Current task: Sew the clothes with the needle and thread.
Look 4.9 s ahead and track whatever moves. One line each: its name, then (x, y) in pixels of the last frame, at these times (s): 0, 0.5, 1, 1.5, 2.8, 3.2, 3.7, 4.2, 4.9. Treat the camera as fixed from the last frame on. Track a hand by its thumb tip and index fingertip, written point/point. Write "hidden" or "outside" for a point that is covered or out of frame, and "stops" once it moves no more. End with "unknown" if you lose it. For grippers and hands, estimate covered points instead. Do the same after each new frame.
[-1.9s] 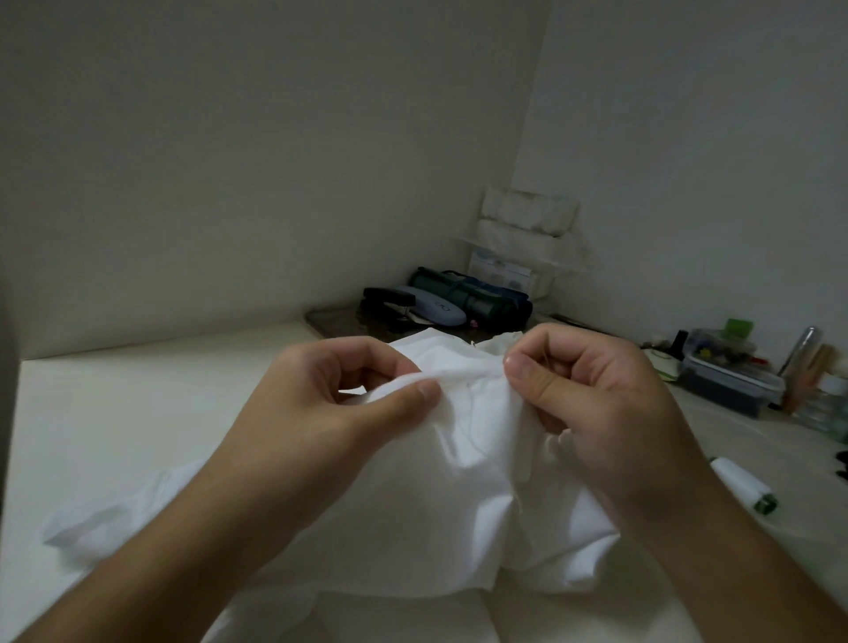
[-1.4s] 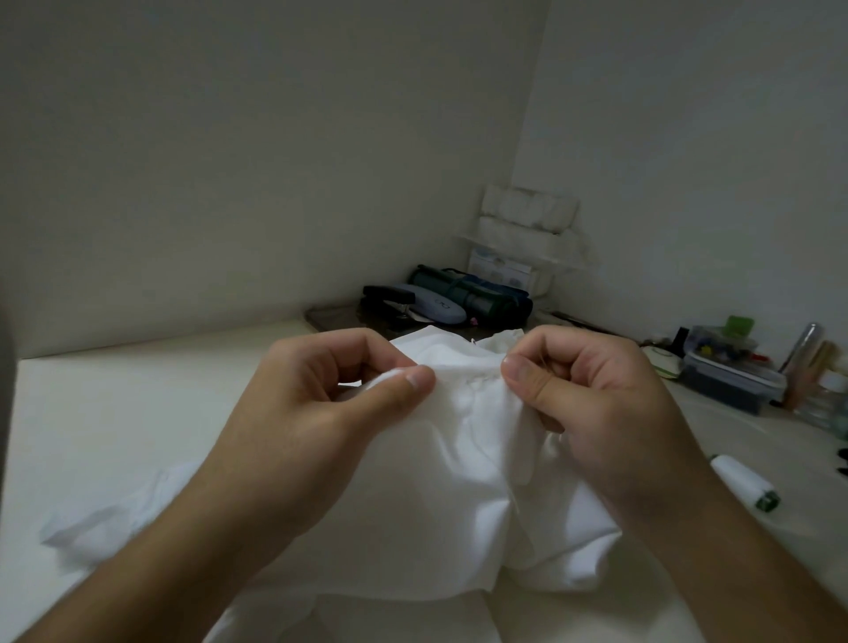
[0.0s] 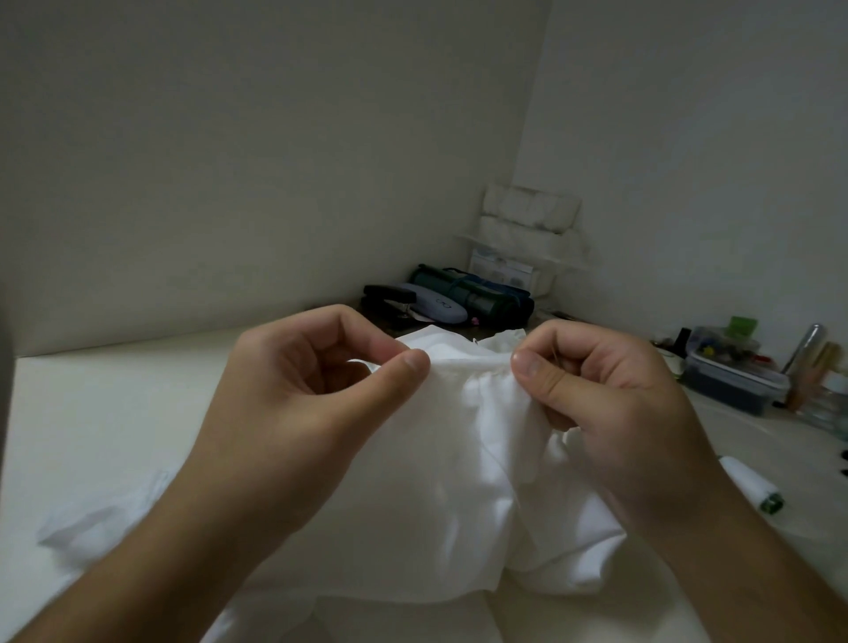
white garment: (424, 491) (425, 488) (439, 499) (435, 502) (437, 509) (436, 501) (428, 502) stops
sewing needle with white thread: hidden hidden hidden hidden (497, 360) (523, 331) (465, 402) stops
left hand: (426, 357)/(406, 371) (426, 356)/(404, 366) (480, 397)/(459, 370) (447, 406)/(443, 374) (472, 386)/(477, 408) (460, 379)/(451, 390) (432, 382)/(447, 402) (434, 383)/(449, 400) (431, 375)/(441, 396)
right hand: (518, 363)/(513, 397) (509, 361)/(512, 375) (484, 403)/(484, 408) (482, 396)/(490, 405) (478, 399)/(472, 412) (535, 338)/(495, 332) (479, 412)/(496, 431) (475, 410)/(494, 434) (481, 404)/(495, 425)

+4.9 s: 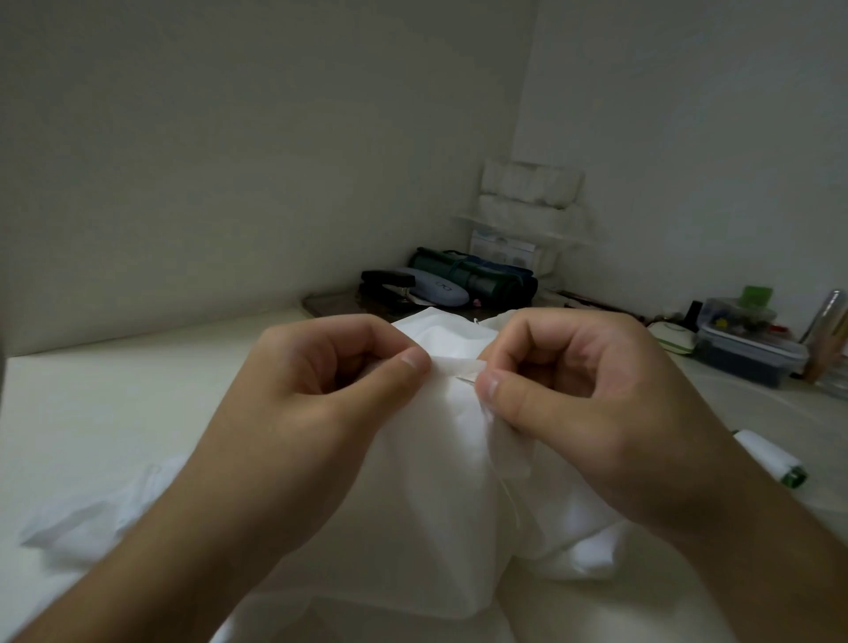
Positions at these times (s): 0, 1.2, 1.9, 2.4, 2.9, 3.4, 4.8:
sewing needle with white thread: (466, 381) (467, 381) (466, 388) (456, 369) (445, 351) (438, 369) hidden
left hand: (422, 352)/(436, 375) (431, 350)/(438, 372) (435, 360)/(439, 385) (452, 370)/(462, 396) (416, 330)/(436, 378) (453, 358)/(464, 400) (448, 391)/(444, 421)
right hand: (479, 382)/(495, 404) (475, 389)/(500, 404) (478, 387)/(492, 404) (461, 384)/(473, 406) (486, 386)/(483, 390) (463, 400)/(471, 404) (543, 304)/(533, 327)

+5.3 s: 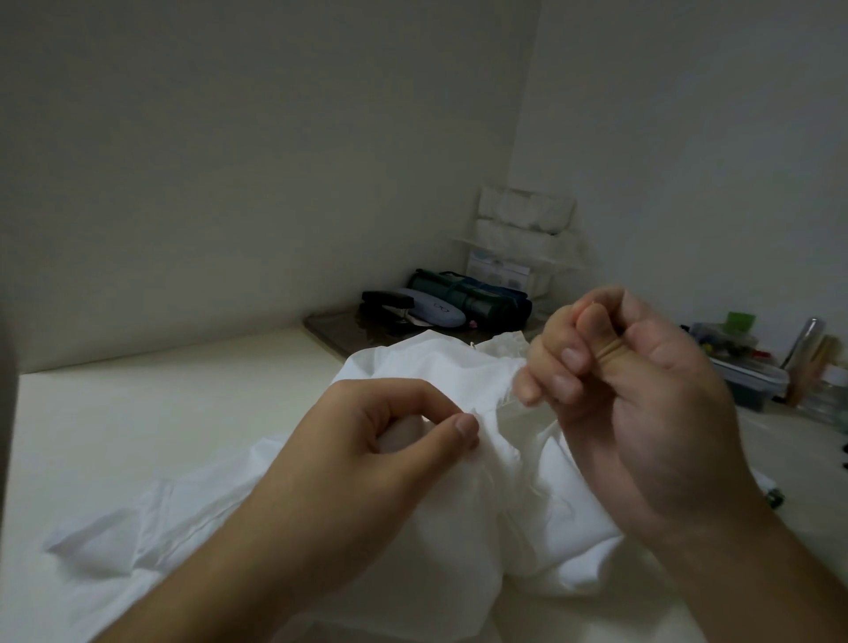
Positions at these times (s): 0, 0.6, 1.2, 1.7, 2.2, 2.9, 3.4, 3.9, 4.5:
left hand: (474, 415)/(479, 439) (451, 395)/(464, 426) (451, 398)/(461, 427) (451, 396)/(462, 428) (455, 397)/(465, 430) (447, 397)/(456, 421) (395, 389)/(432, 380) (387, 381)/(423, 382) (427, 389)/(432, 412)
right hand: (577, 316)/(577, 336) (490, 388)/(492, 399) (478, 397)/(484, 409) (468, 407)/(468, 417) (467, 411)/(452, 403) (526, 369)/(530, 394) (537, 369)/(492, 358) (502, 400)/(509, 433) (490, 398)/(502, 424)

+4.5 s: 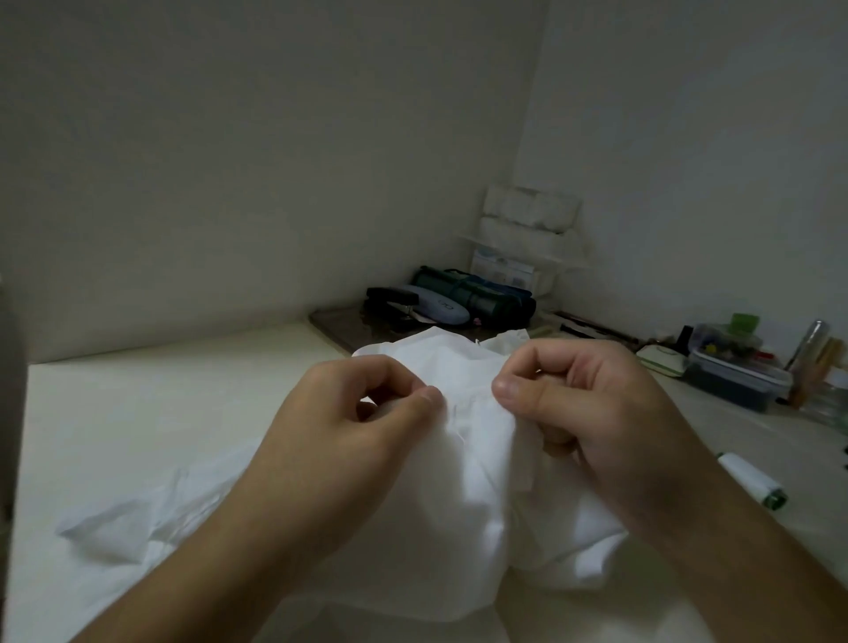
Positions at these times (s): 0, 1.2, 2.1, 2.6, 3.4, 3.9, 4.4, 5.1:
white garment: (437, 504) (432, 503) (430, 495) (428, 492) (432, 495) (436, 485) (398, 487) (385, 471)
sewing needle with white thread: hidden hidden (489, 386) (489, 391) (493, 385) (505, 370) (515, 364) (515, 361)
left hand: (436, 384)/(440, 407) (440, 383)/(439, 415) (426, 389)/(436, 401) (422, 392)/(427, 385) (426, 404)/(431, 396) (405, 397)/(405, 367) (330, 374)/(315, 374) (238, 316)/(256, 316)
right hand: (499, 394)/(510, 420) (521, 366)/(524, 387) (498, 396)/(512, 423) (496, 409)/(517, 434) (499, 399)/(519, 428) (515, 385)/(526, 412) (514, 369)/(540, 408) (523, 371)/(536, 404)

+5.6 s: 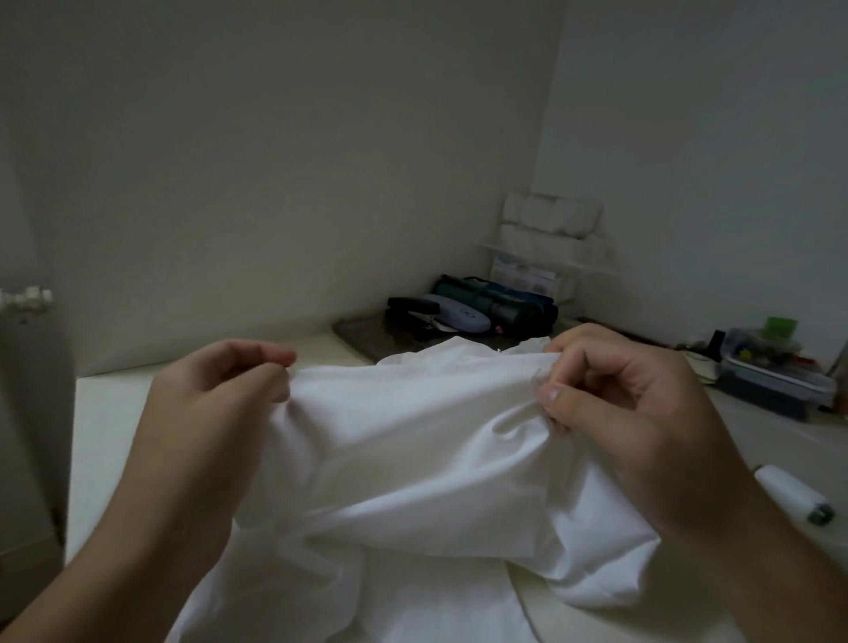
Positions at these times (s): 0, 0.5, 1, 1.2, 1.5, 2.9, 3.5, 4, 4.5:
white garment: (417, 491) (445, 494) (459, 499) (463, 498) (466, 494) (471, 496) (474, 500) stops
sewing needle with white thread: (539, 381) (535, 389) (531, 397) (523, 390) (530, 393) (522, 387) (522, 406) (519, 409) (527, 404)
left hand: (293, 377)/(304, 354) (466, 336)/(448, 403) (476, 380)/(476, 411) (463, 363)/(474, 391) (486, 367)/(492, 387) (493, 391)/(496, 399) (496, 391)/(486, 393) (486, 397)/(496, 408) (492, 398)/(502, 416)
right hand: (544, 398)/(563, 423) (535, 408)/(556, 431) (532, 410)/(553, 431) (528, 408)/(542, 427) (532, 406)/(545, 427) (528, 399)/(529, 424) (527, 413)/(536, 437) (518, 414)/(538, 441) (533, 410)/(547, 442)

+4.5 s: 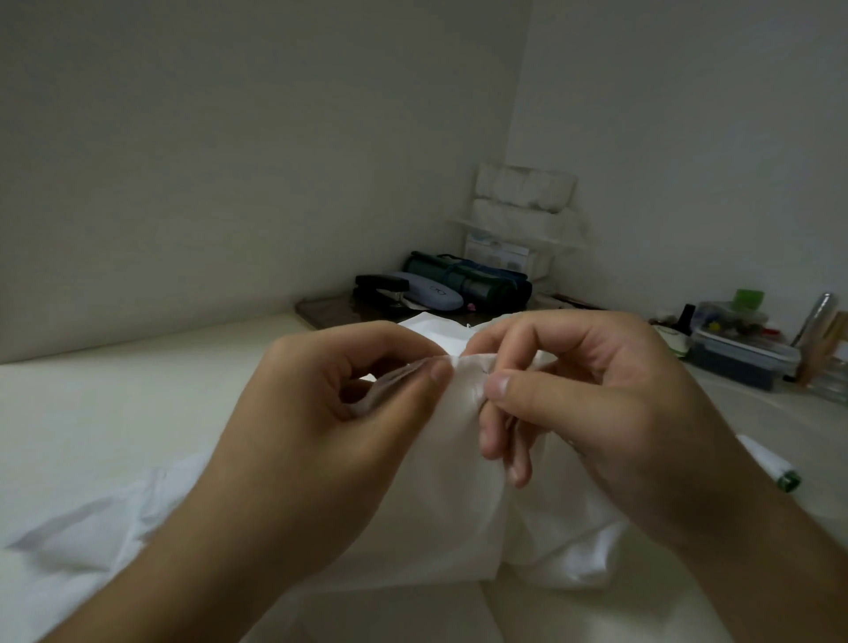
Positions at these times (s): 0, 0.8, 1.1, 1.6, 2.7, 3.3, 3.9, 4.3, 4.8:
sewing needle with white thread: (486, 375) (474, 382) (470, 385) (467, 388) hidden hidden (468, 380) (541, 374) (539, 377)
left hand: (447, 369)/(457, 388) (444, 349)/(463, 378) (434, 374)/(444, 406) (439, 374)/(443, 404) (442, 382)/(444, 390) (440, 383)/(449, 396) (439, 374)/(444, 398) (436, 375)/(445, 398) (441, 378)/(452, 400)
right hand: (493, 381)/(507, 415) (478, 386)/(493, 412) (477, 392)/(494, 417) (474, 397)/(486, 423) (475, 386)/(502, 418) (474, 369)/(495, 407) (473, 369)/(496, 406) (472, 366)/(488, 403) (466, 368)/(490, 409)

